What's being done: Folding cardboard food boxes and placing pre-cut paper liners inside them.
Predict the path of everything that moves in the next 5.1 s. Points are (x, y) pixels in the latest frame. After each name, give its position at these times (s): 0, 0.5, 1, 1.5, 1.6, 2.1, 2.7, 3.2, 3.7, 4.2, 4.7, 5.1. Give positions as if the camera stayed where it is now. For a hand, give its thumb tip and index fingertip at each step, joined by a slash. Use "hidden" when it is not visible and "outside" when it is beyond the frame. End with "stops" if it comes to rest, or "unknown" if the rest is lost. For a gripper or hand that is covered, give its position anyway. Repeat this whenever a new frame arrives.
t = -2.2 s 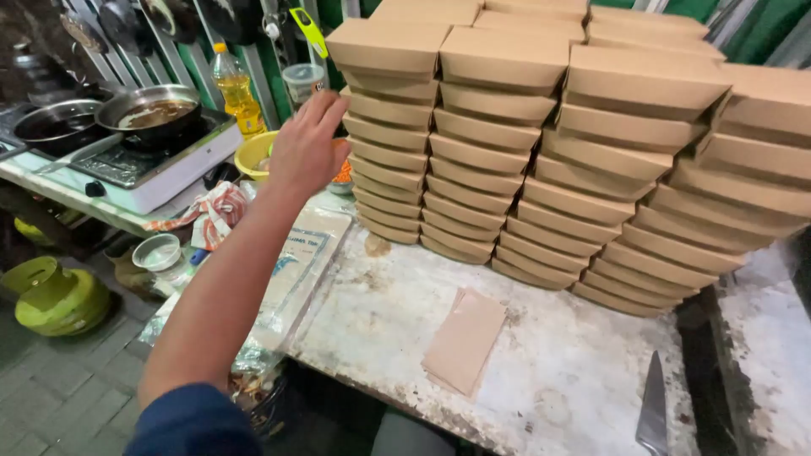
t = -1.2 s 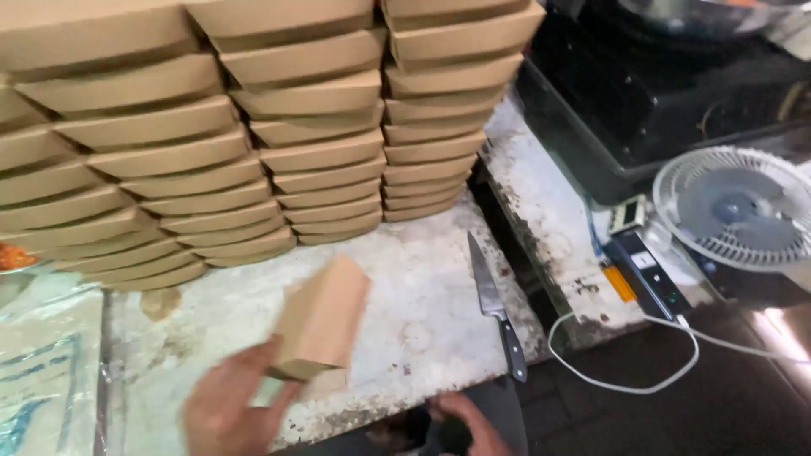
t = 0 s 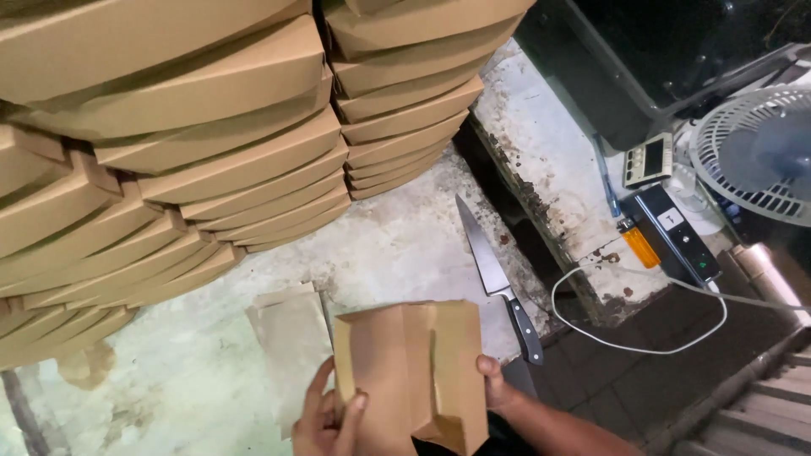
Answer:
brown cardboard food box: (409, 377) (417, 360) (398, 408) outside outside outside outside outside outside outside outside outside
pinkish-brown paper liner: (294, 345) (294, 345) (294, 345) (294, 345) (306, 346) (341, 353) (310, 415) outside outside outside outside outside
left hand: (360, 395)/(334, 357) (326, 401)/(329, 363) outside/(326, 449) outside outside outside outside outside outside outside outside outside
right hand: (467, 374)/(426, 354) (495, 333)/(464, 329) (462, 398)/(433, 397) (346, 428)/(314, 399) (346, 420)/(324, 404) (376, 377)/(374, 370) outside outside outside/(296, 448) (315, 455)/(272, 451) (321, 434)/(294, 427) (326, 435)/(293, 425)

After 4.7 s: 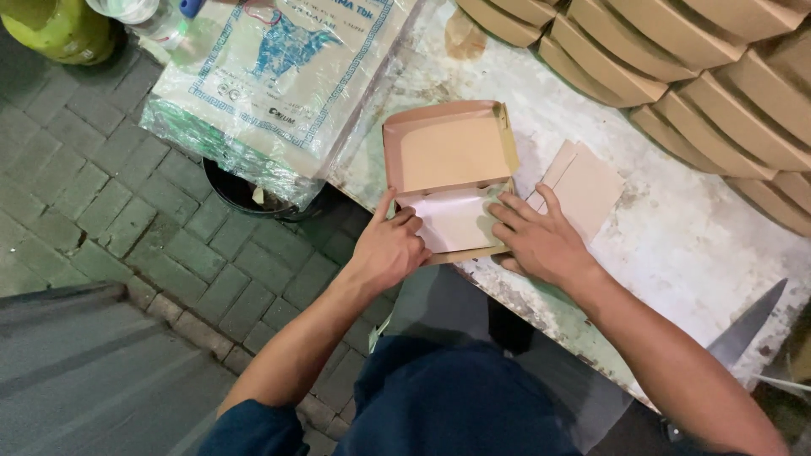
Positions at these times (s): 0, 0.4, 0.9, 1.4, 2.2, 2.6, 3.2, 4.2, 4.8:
brown cardboard food box: (451, 181) (456, 182) (454, 184) (455, 184) (467, 233) (469, 233) (464, 234) (456, 234) (332, 105)
left hand: (435, 253)/(414, 244) (421, 229)/(418, 225) (409, 233)/(409, 225) (387, 186)/(371, 165) (393, 254)/(420, 246) (416, 276)/(424, 251) (420, 286)/(434, 271) (437, 294)/(414, 254) (304, 160)/(284, 152)
right hand: (506, 260)/(504, 234) (506, 264)/(506, 233) (503, 267)/(505, 230) (501, 267)/(529, 221) (504, 256)/(546, 220) (507, 255)/(543, 227) (507, 248)/(540, 224) (504, 267)/(523, 238) (594, 323)/(627, 310)

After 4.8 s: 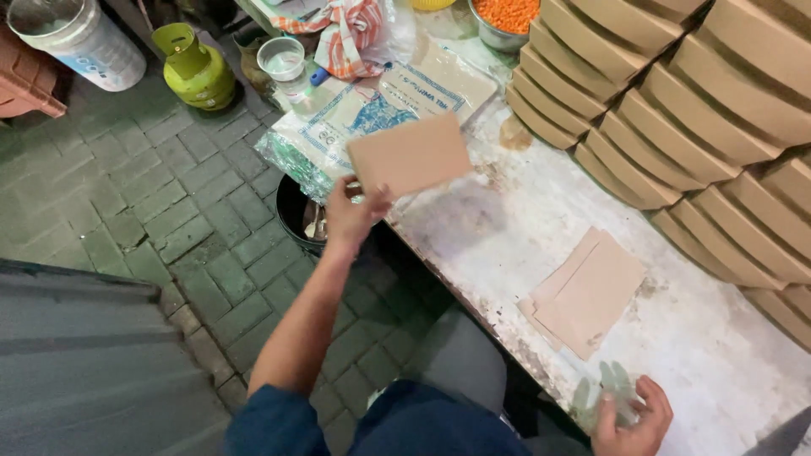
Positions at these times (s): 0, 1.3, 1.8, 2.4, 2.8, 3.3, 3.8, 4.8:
brown cardboard food box: (409, 156) (367, 85) (359, 83) stops
brown cardboard food box: hidden hidden hidden outside (616, 313) (625, 375) (615, 411) (714, 404)
left hand: (384, 184)/(366, 179) (352, 103)/(339, 125) outside outside (574, 332)/(590, 308) (611, 361)/(634, 323) (570, 345)/(579, 340) (560, 329)/(562, 330)
right hand: (609, 393)/(643, 383) (609, 395)/(623, 384) (615, 396)/(624, 385) (609, 394)/(615, 383) (575, 387)/(663, 341) (618, 404)/(644, 371) outside/(689, 429) outside

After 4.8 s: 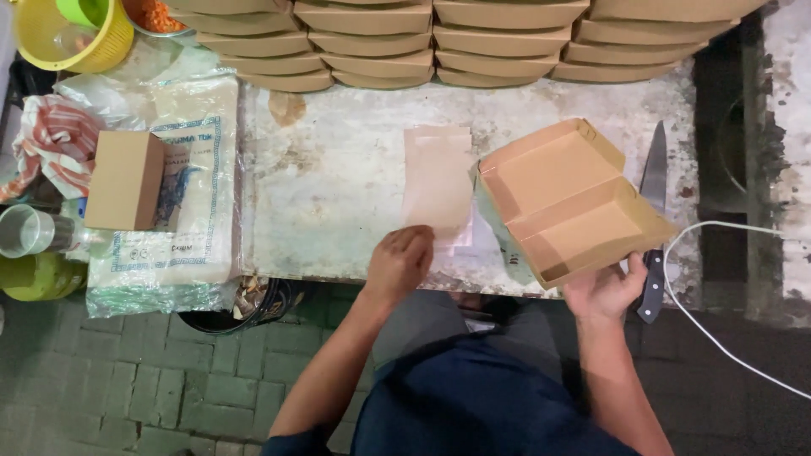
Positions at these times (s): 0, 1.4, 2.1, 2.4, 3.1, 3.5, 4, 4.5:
brown cardboard food box: (573, 203) (517, 217) (510, 224) (509, 226) (510, 224) (520, 231) (516, 229) (512, 231)
pinkish-brown paper liner: (438, 187) (546, 246) (523, 263) (520, 264) (506, 261) (509, 267) stops
left hand: (431, 244)/(434, 243) (532, 273)/(538, 280) (490, 294)/(484, 292) (479, 301)/(466, 290) (488, 316)/(477, 287) (491, 312)/(483, 282) (459, 263)/(450, 235) (457, 266)/(447, 240)
right hand: (636, 252)/(621, 227) (567, 293)/(574, 282) (573, 298)/(576, 271) (567, 297)/(564, 281) (537, 277)/(549, 260) (530, 290)/(552, 275) (546, 282)/(582, 253) (561, 278)/(578, 253)

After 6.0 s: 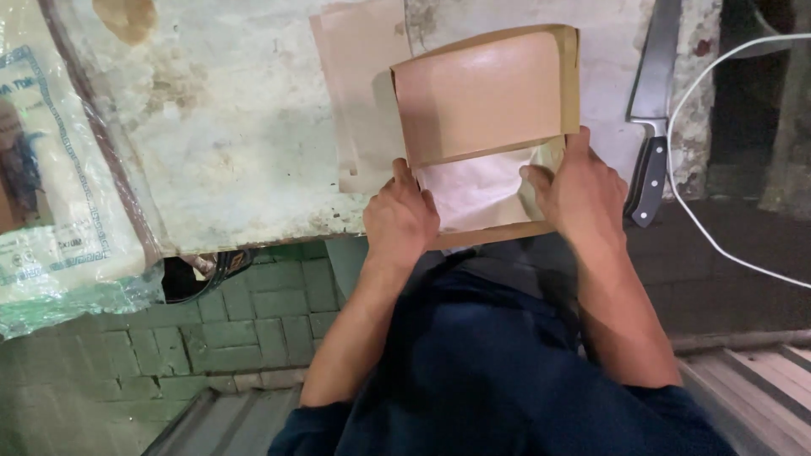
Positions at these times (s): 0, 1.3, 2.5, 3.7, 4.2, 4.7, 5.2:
brown cardboard food box: (485, 139) (488, 146) (511, 184) (495, 129) (485, 111) (485, 123) (493, 126)
left hand: (422, 195)/(407, 182) (448, 237)/(433, 237) (411, 201)/(451, 172) (456, 205)/(458, 175) (459, 194)/(446, 158) (448, 202)/(455, 171) (449, 191)/(462, 175)
right hand: (532, 174)/(568, 152) (544, 217)/(577, 137) (535, 220)/(576, 172) (480, 207)/(532, 191) (480, 205)/(515, 184) (483, 205)/(525, 187) (498, 210)/(539, 184)

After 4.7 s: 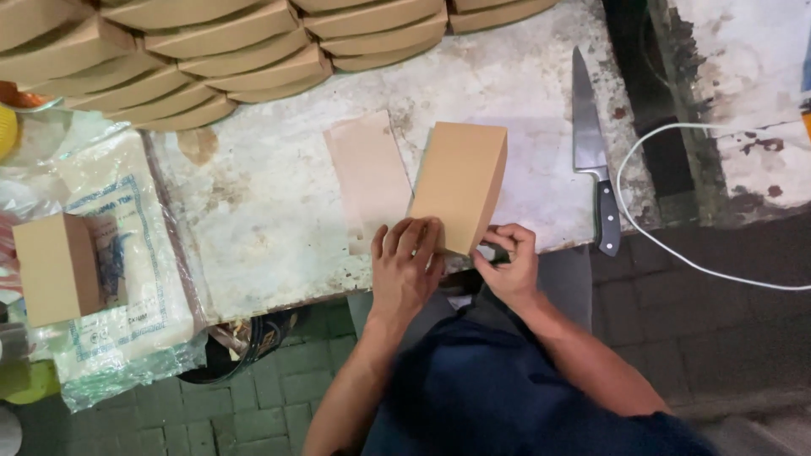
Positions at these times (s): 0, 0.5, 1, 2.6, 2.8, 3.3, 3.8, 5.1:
brown cardboard food box: (57, 267) (57, 267) (57, 267) (57, 267) (57, 267) (88, 244) (150, 246) (242, 193)
brown cardboard food box: (459, 186) (467, 188) (462, 189) (18, 280) (1, 286) (39, 237) (108, 226) (184, 175)
left hand: (438, 250)/(437, 223) (437, 241)/(444, 226) (433, 249)/(442, 230) (45, 306)/(65, 320) (25, 308)/(55, 326) (53, 263)/(48, 288) (87, 261)/(99, 252) unknown
right hand: (472, 253)/(504, 233) (489, 258)/(517, 231) (498, 208)/(501, 185) unknown

